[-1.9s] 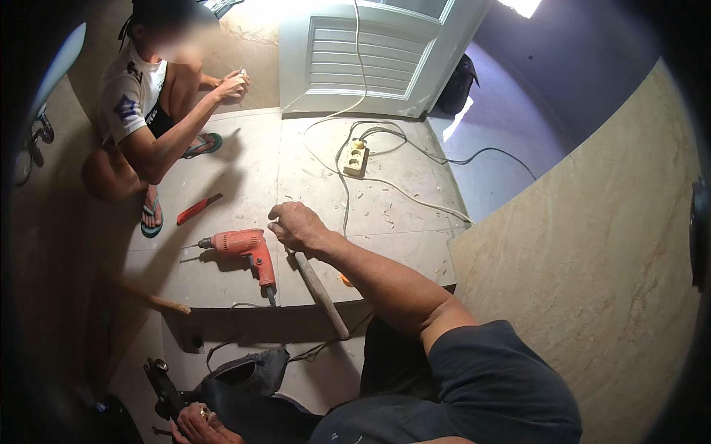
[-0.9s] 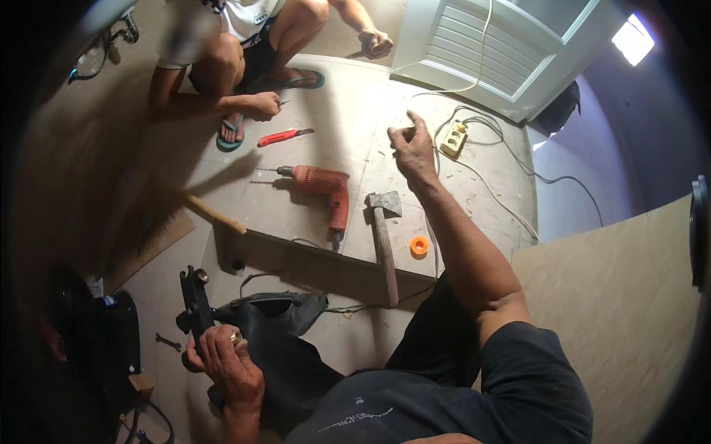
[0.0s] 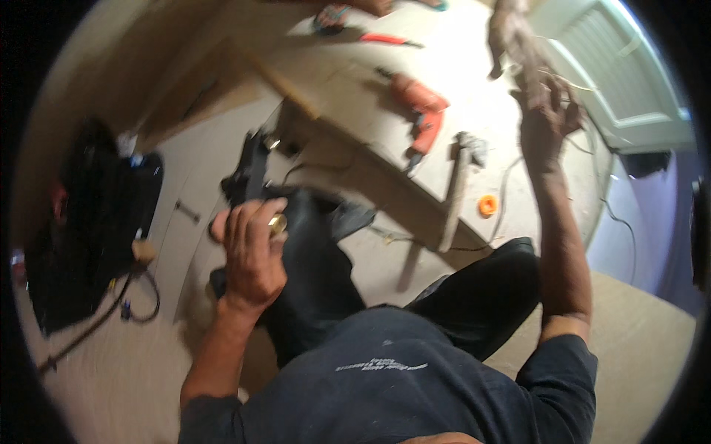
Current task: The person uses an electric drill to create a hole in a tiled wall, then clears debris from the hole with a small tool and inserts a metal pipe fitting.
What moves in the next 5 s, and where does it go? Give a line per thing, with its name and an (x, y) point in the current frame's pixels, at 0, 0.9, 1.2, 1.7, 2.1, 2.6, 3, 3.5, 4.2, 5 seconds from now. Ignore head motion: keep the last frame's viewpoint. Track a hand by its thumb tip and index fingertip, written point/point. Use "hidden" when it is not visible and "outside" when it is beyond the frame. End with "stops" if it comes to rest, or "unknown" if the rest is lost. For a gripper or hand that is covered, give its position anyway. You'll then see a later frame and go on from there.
black shower mixer faucet with brass fitting: (249, 189) (249, 194) (249, 195) (257, 173) (276, 139) (215, 237) (226, 232) (223, 244) (223, 249) (225, 250)
long bent wooden stick with whittled tip: (533, 73) (378, 232) (373, 235) (374, 200) (393, 186) (368, 240) (368, 239) (359, 249) (359, 256) (349, 250)
left hand: (280, 231)/(281, 204) (280, 237)/(288, 214) (282, 238)/(292, 214) (304, 209)/(313, 183) (320, 188)/(333, 159) (295, 284)/(289, 258) (284, 267)/(257, 238) (240, 258)/(210, 219) (234, 259)/(227, 219) (237, 259)/(232, 228)
right hand: (516, 97)/(524, 80) (359, 249)/(347, 219) (354, 242)/(360, 232) (381, 219)/(360, 186) (400, 203)/(387, 175) (369, 259)/(331, 235) (367, 260)/(332, 235) (351, 269)/(331, 239) (353, 277)/(333, 248) (338, 278)/(319, 242)

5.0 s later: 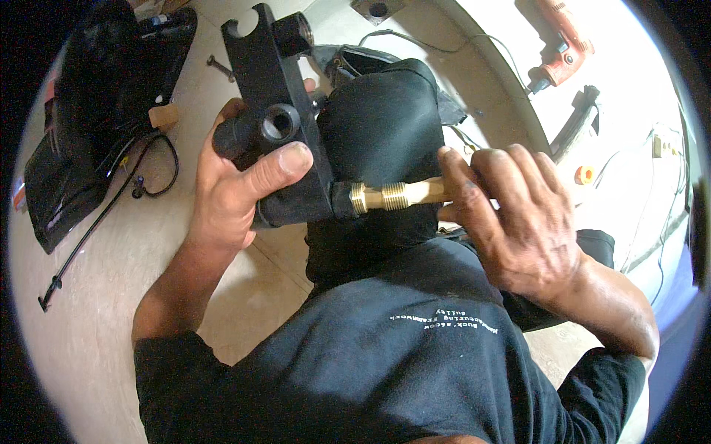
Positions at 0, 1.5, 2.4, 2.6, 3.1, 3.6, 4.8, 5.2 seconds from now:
black shower mixer faucet with brass fitting: (282, 131) (280, 146) (258, 162) (260, 208) (632, 122) (591, 233) (538, 238) (540, 234)
long bent wooden stick with whittled tip: (489, 186) (529, 161) (606, 134) hidden hidden hidden (607, 40) (614, 41)
left hand: (305, 152)/(298, 93) (296, 149)/(298, 106) (268, 174)/(259, 84) (174, 327)/(257, 6) (615, 147)/(584, 84) (539, 58)/(536, 53) (626, 93)/(612, 89) (631, 106)/(620, 100)
right hand: (454, 214)/(451, 158) (453, 189)/(459, 173) (555, 157)/(487, 134) unknown

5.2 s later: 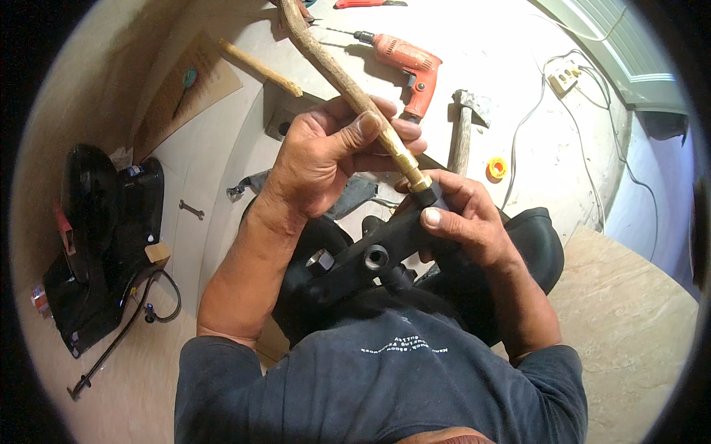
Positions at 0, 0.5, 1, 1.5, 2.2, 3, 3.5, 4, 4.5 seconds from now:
black shower mixer faucet with brass fitting: (383, 249) (376, 250) (381, 242) (386, 239) (387, 235) stops
long bent wooden stick with whittled tip: (339, 78) (346, 72) (358, 59) (370, 55) (379, 52) hidden hidden hidden hidden
left hand: (372, 110)/(393, 105) (376, 117)/(401, 111) (397, 134)/(423, 139) (405, 140)/(434, 143) (403, 129)/(441, 138) (402, 126)/(438, 143) stops
right hand: (426, 214)/(408, 192) (423, 216)/(406, 193) (434, 207)/(408, 181) (438, 203)/(413, 176) (440, 196)/(415, 180) (434, 201)/(417, 181) (432, 201)/(414, 184) stops

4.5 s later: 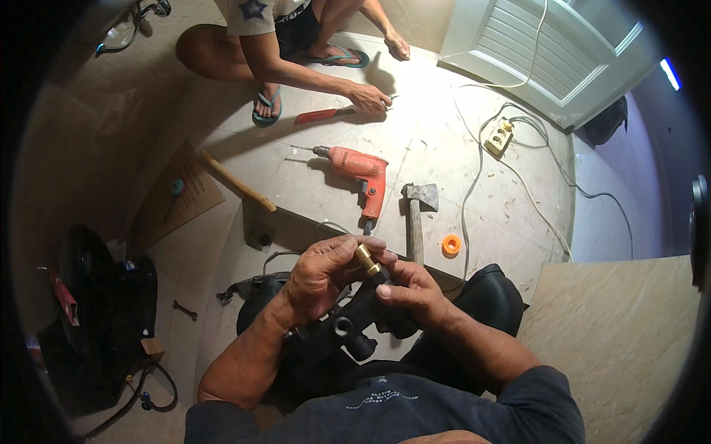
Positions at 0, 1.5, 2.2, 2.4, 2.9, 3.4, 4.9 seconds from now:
black shower mixer faucet with brass fitting: (351, 317) (351, 317) (353, 318) (353, 318) (353, 317) (349, 319) (360, 251)
left hand: (349, 237)/(381, 244) (349, 236)/(381, 246) (350, 236)/(382, 247) (350, 236)/(382, 246) (350, 235)/(383, 241) (342, 227)/(375, 231) (328, 224)/(341, 215)
right hand: (382, 291)/(366, 277) (383, 289)/(368, 281) (383, 290)/(370, 281) (384, 290)/(368, 279) (386, 287)/(372, 274) (385, 283)/(367, 270) (418, 232)/(390, 239)

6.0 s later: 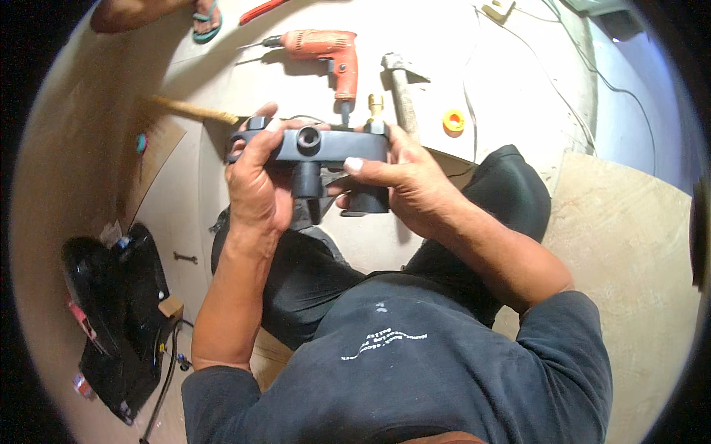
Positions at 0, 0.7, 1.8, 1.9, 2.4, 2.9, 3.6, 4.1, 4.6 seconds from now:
black shower mixer faucet with brass fitting: (318, 147) (323, 134) (318, 175) (339, 186) (358, 194) (349, 182) (306, 167) (315, 170) (315, 164)
left hand: (276, 130)/(279, 108) (273, 125)/(287, 107) (291, 178)/(295, 126) (317, 188)/(317, 137) (341, 193)/(338, 144) (317, 180)/(324, 135) (267, 160)/(277, 123) (282, 158)/(293, 123) (275, 156)/(288, 121)
right hand: (349, 161)/(351, 133) (353, 172)/(374, 88) (420, 71)/(396, 73) (418, 67)/(380, 89) (392, 103)/(387, 105) (411, 82)/(389, 99) (449, 132)/(347, 94) (443, 113)/(365, 94) (416, 113)/(346, 112)

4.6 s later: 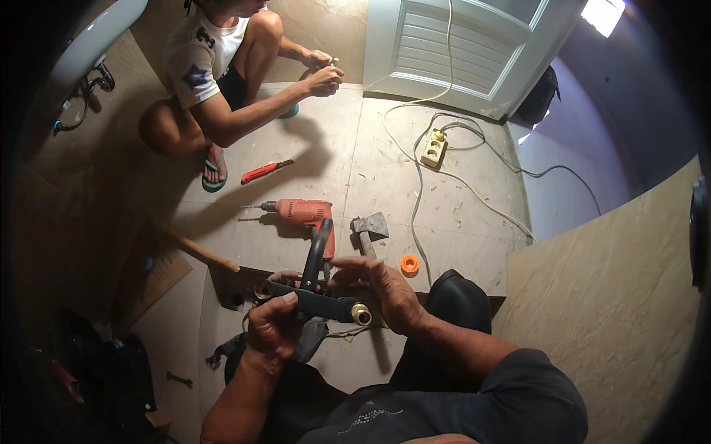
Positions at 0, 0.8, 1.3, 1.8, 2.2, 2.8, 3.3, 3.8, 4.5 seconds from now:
black shower mixer faucet with brass fitting: (315, 303) (294, 298) (313, 303) (315, 291) (318, 288) (320, 286) (319, 289) (308, 291) (311, 293)
left hand: (289, 297)/(295, 275) (265, 291)/(274, 269) (287, 288)/(292, 271) (292, 272)/(300, 269) (294, 271)/(300, 267) (296, 273)/(302, 264) (290, 285)/(302, 270) (285, 283)/(295, 268) (284, 281)/(299, 269)
right hand: (374, 266)/(333, 269) (391, 302)/(354, 246) (393, 291)/(343, 259) (339, 321)/(338, 257) (341, 309)/(338, 256) (346, 307)/(343, 256) (354, 306)/(355, 252) (346, 318)/(335, 264) (345, 317)/(336, 267)

